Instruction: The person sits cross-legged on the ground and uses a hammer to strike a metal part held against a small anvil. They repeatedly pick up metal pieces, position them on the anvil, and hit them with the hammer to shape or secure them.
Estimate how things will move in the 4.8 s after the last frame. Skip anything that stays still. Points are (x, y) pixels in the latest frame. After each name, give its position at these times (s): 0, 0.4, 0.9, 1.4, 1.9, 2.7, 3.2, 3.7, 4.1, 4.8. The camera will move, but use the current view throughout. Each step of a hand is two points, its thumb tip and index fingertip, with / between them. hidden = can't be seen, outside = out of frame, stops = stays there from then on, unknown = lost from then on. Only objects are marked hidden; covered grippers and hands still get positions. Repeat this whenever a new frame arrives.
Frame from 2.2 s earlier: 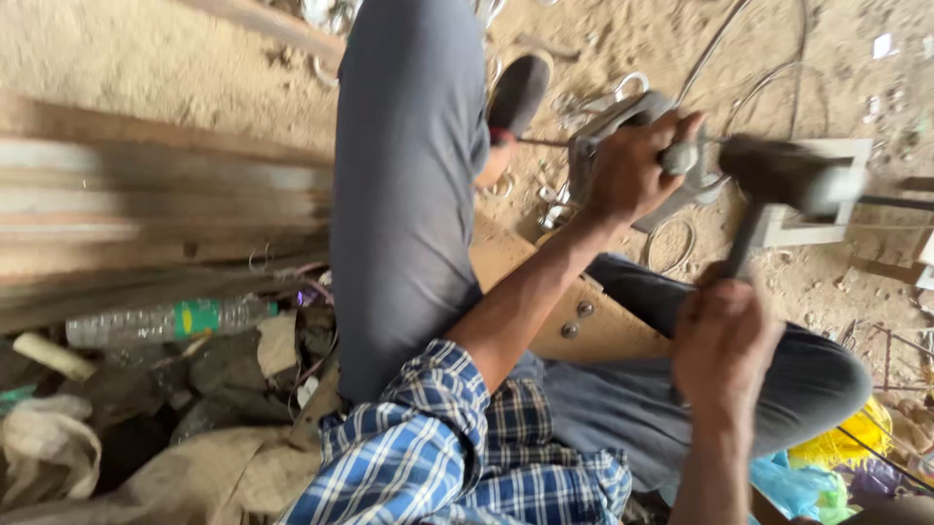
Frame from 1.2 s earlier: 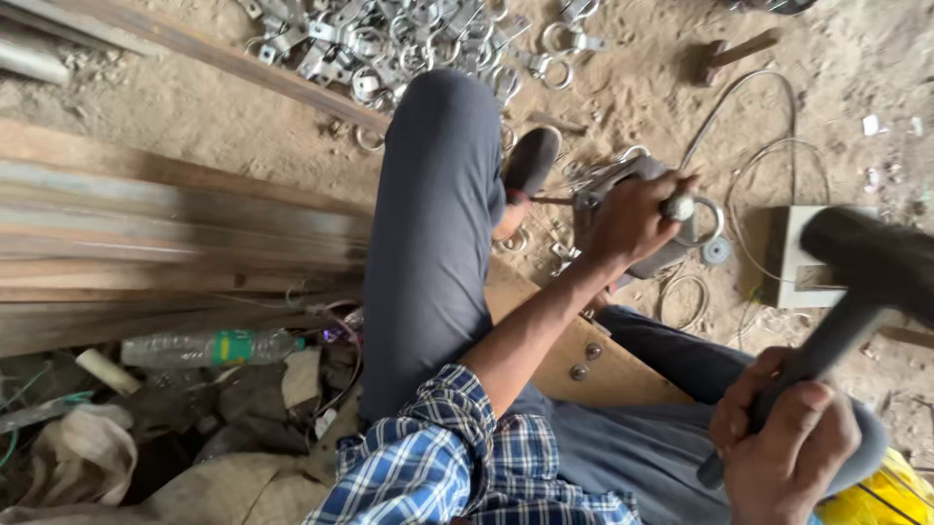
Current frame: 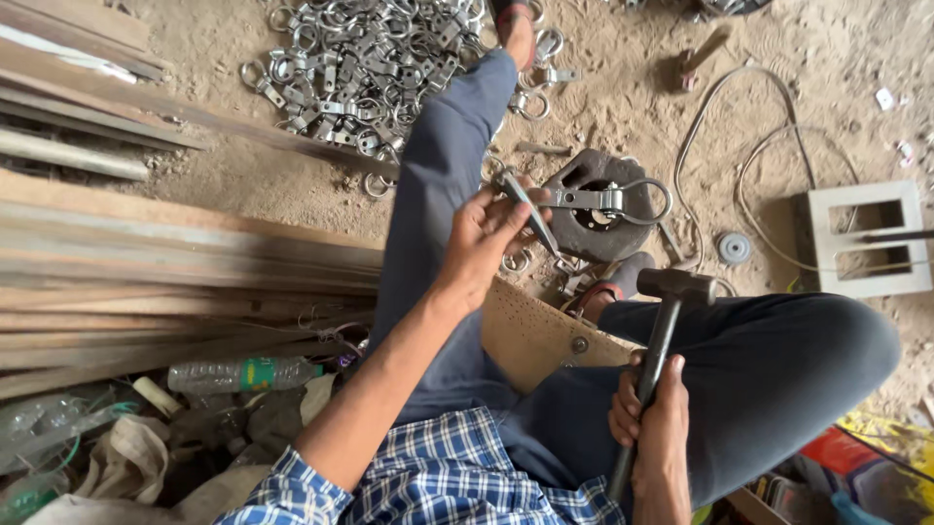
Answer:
dark steel hammer: (661, 335) (692, 354) (694, 348) (660, 314) (607, 228) (602, 235) (612, 226) (831, 304) (675, 303) (697, 374)
steel chisel with blue stripe: (528, 213) (540, 177) (564, 184) (571, 191) (579, 196) (598, 203) (595, 201) (598, 204) (599, 229) (643, 236)
steel strap with ring shackle: (609, 200) (609, 200) (609, 200) (609, 200) (609, 200) (566, 190) stops
left hand: (525, 208)/(529, 188) (547, 191)/(553, 169) (571, 198)/(577, 169) (567, 209)/(570, 178) (574, 213)/(575, 182) (625, 213)/(622, 167) (602, 189)/(608, 186) (599, 194)/(608, 181) (602, 220)/(607, 209) (657, 209)/(654, 200)
right hand: (681, 356)/(628, 362) (695, 380)/(653, 377) (699, 375)/(657, 381) (655, 338)/(630, 355) (596, 260)/(591, 286) (586, 267)/(586, 293) (601, 263)/(594, 291) (779, 305)/(748, 296) (663, 340)/(639, 352) (695, 403)/(663, 409)

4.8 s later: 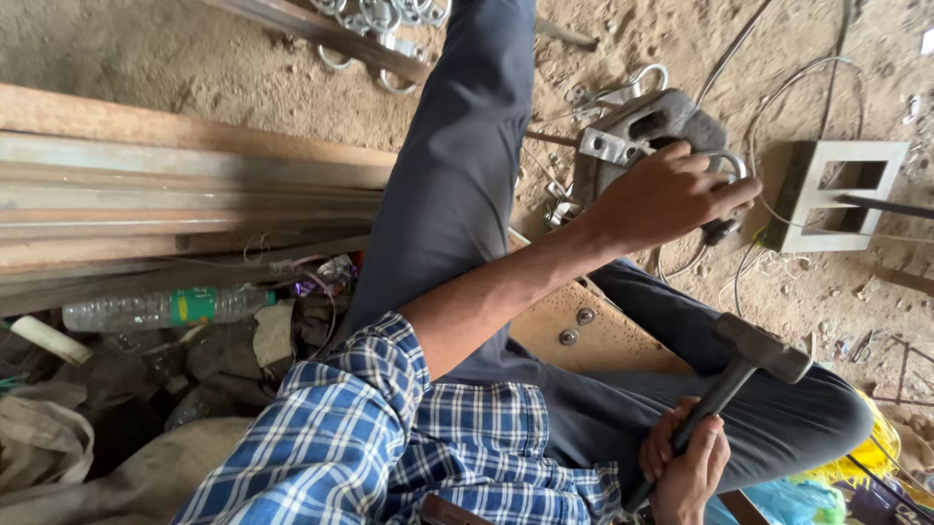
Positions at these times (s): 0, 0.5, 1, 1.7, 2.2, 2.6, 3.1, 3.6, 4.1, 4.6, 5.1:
dark steel hammer: (725, 388) (728, 386) (726, 388) (732, 387) (731, 395) (734, 395) (734, 394) (728, 391) (719, 370) (767, 269) (742, 221)
steel chisel with blue stripe: (711, 226) (735, 200) (740, 193) (760, 197) (760, 194) (734, 202) (736, 194) (730, 172) (700, 161) (539, 144) (550, 154)
steel strap with ring shackle: (649, 156) (634, 150) (634, 151) (648, 153) (655, 159) (643, 153) (642, 149) (635, 151) (685, 177) (685, 177) (650, 182)
left hand: (741, 200)/(740, 187) (723, 166)/(767, 144) (730, 162)/(764, 133) (754, 165)/(773, 155) (771, 182)/(793, 163) (751, 176)/(740, 187) (723, 162)/(761, 142) (735, 151)/(751, 124) (714, 155)/(731, 141) (591, 141)/(591, 117) (605, 146)/(595, 126)
right hand: (720, 419)/(677, 411) (730, 414)/(683, 406) (729, 414)/(682, 408) (732, 415)/(686, 411) (731, 424)/(684, 415) (738, 423)/(690, 416) (737, 421)/(686, 413) (730, 421)/(681, 412) (727, 402)/(676, 393) (713, 286)/(720, 295) (699, 251)/(700, 253)

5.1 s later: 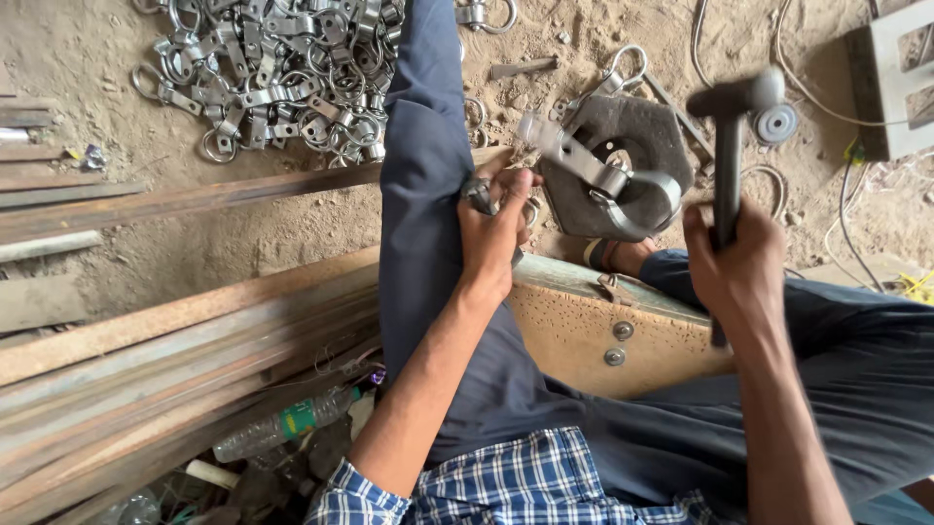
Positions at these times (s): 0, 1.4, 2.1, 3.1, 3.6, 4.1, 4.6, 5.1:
dark steel hammer: (727, 168) (805, 235) (848, 164) (781, 157) (782, 158) (777, 150) (818, 122) (897, 265)
steel chisel with blue stripe: (486, 204) (572, 184) (746, 226) (695, 172) (698, 171) (702, 167) (719, 180) (709, 181)
steel strap with ring shackle: (601, 178) (628, 160) (628, 160) (611, 163) (571, 160) (571, 156) (597, 166) (597, 166)
left hand: (527, 177)/(519, 159) (610, 196)/(606, 153) (763, 266)/(761, 137) (633, 184)/(629, 141) (681, 192)/(668, 142) (683, 188)/(678, 133) (693, 188)/(720, 150) (707, 190)/(716, 154)
right hand: (693, 218)/(699, 218) (735, 263)/(747, 269) (784, 197)/(780, 202) (726, 171)/(748, 165) (727, 180)/(751, 169) (727, 177)/(745, 159) (804, 165)/(782, 166) (868, 318)/(882, 305)

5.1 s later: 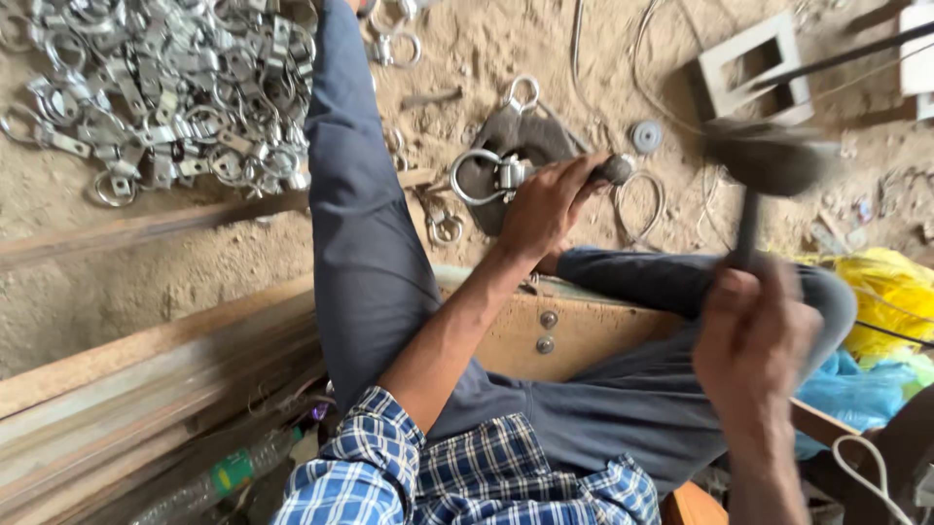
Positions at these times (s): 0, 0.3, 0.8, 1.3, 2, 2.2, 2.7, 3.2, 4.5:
dark steel hammer: (750, 219) (669, 224) (715, 338) (710, 336) (714, 269) (836, 295) (691, 216) (663, 138) (657, 136)
steel chisel with blue stripe: (604, 174) (597, 173) (558, 161) (552, 163) (594, 165) (595, 164) (537, 155) (544, 143) (567, 159)
steel strap with ring shackle: (512, 175) (512, 175) (512, 175) (512, 175) (512, 175) (512, 175) (512, 175) (556, 160) (542, 164)
left hand: (604, 182)/(605, 150) (586, 188)/(594, 160) (576, 171)/(577, 156) (579, 174)/(578, 156) (593, 171)/(589, 154) (589, 170)/(589, 157) (560, 165)/(561, 149) (577, 154)/(568, 142) (596, 162)/(586, 146)
right hand: (739, 265)/(747, 254) (666, 273)/(668, 274) (715, 371)/(676, 379) (713, 365)/(673, 373) (695, 313)/(681, 319) (777, 301)/(718, 300) (658, 254)/(655, 275) (615, 160)/(638, 166) (624, 162)/(631, 176)

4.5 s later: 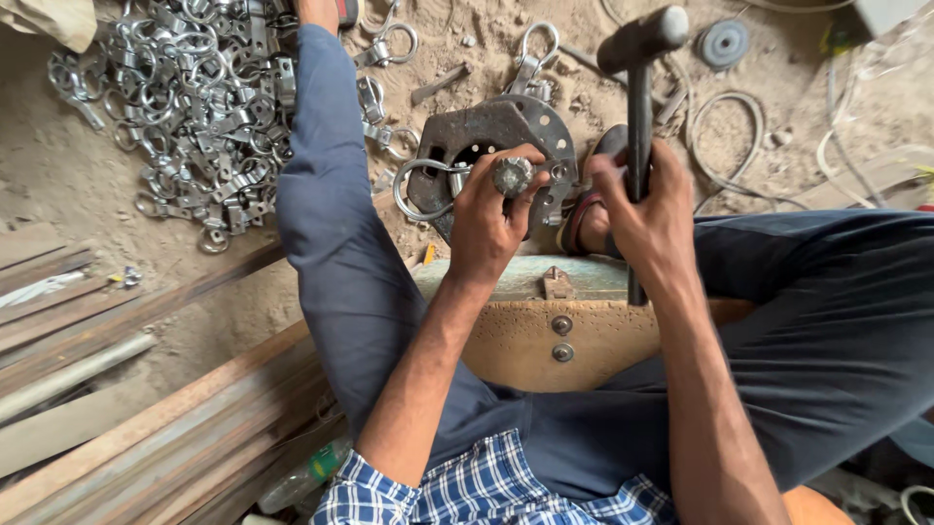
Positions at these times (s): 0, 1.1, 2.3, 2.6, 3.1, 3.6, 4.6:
dark steel hammer: (638, 120) (903, 318) (695, 202) (627, 127) (618, 123) (694, 144) outside
steel chisel with blue stripe: (512, 179) (562, 171) (466, 179) (494, 167) (521, 165) (555, 172) (556, 161)
steel strap with ring shackle: (464, 181) (464, 181) (464, 181) (503, 187) (479, 172) (483, 198) (483, 198)
left hand: (546, 177)/(535, 158) (567, 185)/(559, 166) (489, 189)/(499, 168) (529, 174)/(529, 159) (552, 166)/(543, 147) (560, 183)/(550, 149) (565, 175)/(554, 152)
right hand: (595, 162)/(615, 173) (768, 413)/(764, 376) (657, 227)/(661, 251) (597, 159)/(607, 175) (596, 154)/(600, 168) (678, 207)/(675, 220) (885, 479)/(871, 445)

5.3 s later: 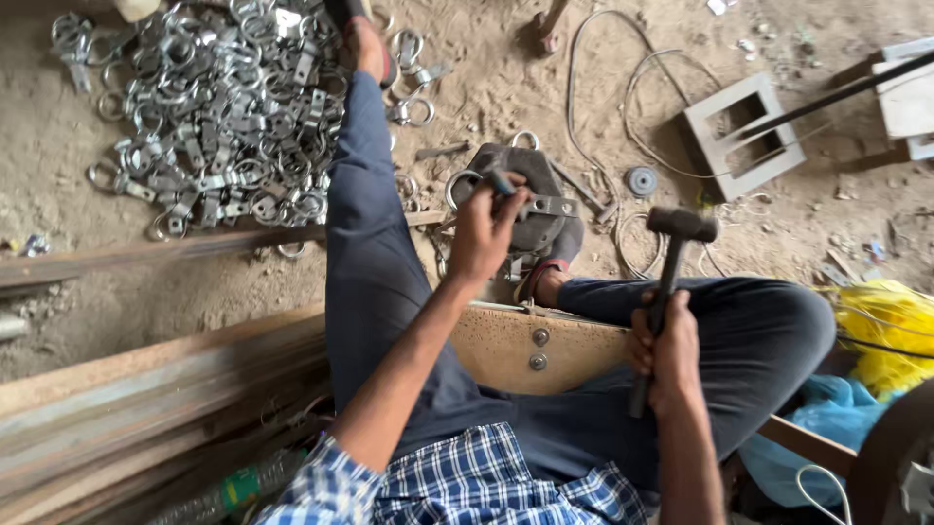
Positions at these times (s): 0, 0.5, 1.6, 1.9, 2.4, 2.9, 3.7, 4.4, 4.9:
dark steel hammer: (668, 274) (630, 272) (657, 251) (828, 303) (668, 278) (615, 296) (609, 288) (612, 286) (617, 288)
steel chisel with blue stripe: (504, 187) (488, 213) (558, 202) (566, 199) (530, 199) (544, 280) (554, 290) (491, 272) (463, 267)
left hand: (519, 193)/(525, 190) (511, 222)/(509, 212) (571, 214)/(562, 198) (576, 213)/(564, 193) (557, 214)/(551, 208) (575, 280)/(567, 264) (597, 283)/(584, 272) (516, 279)/(520, 280) (493, 270)/(500, 269)
right hand: (684, 292)/(642, 301) (639, 284)/(612, 297) (646, 285)/(644, 280) (696, 300)/(699, 296) (662, 307)/(640, 310) (605, 300)/(600, 324) (600, 295)/(592, 316) (606, 294)/(593, 313) (611, 296)/(598, 312)

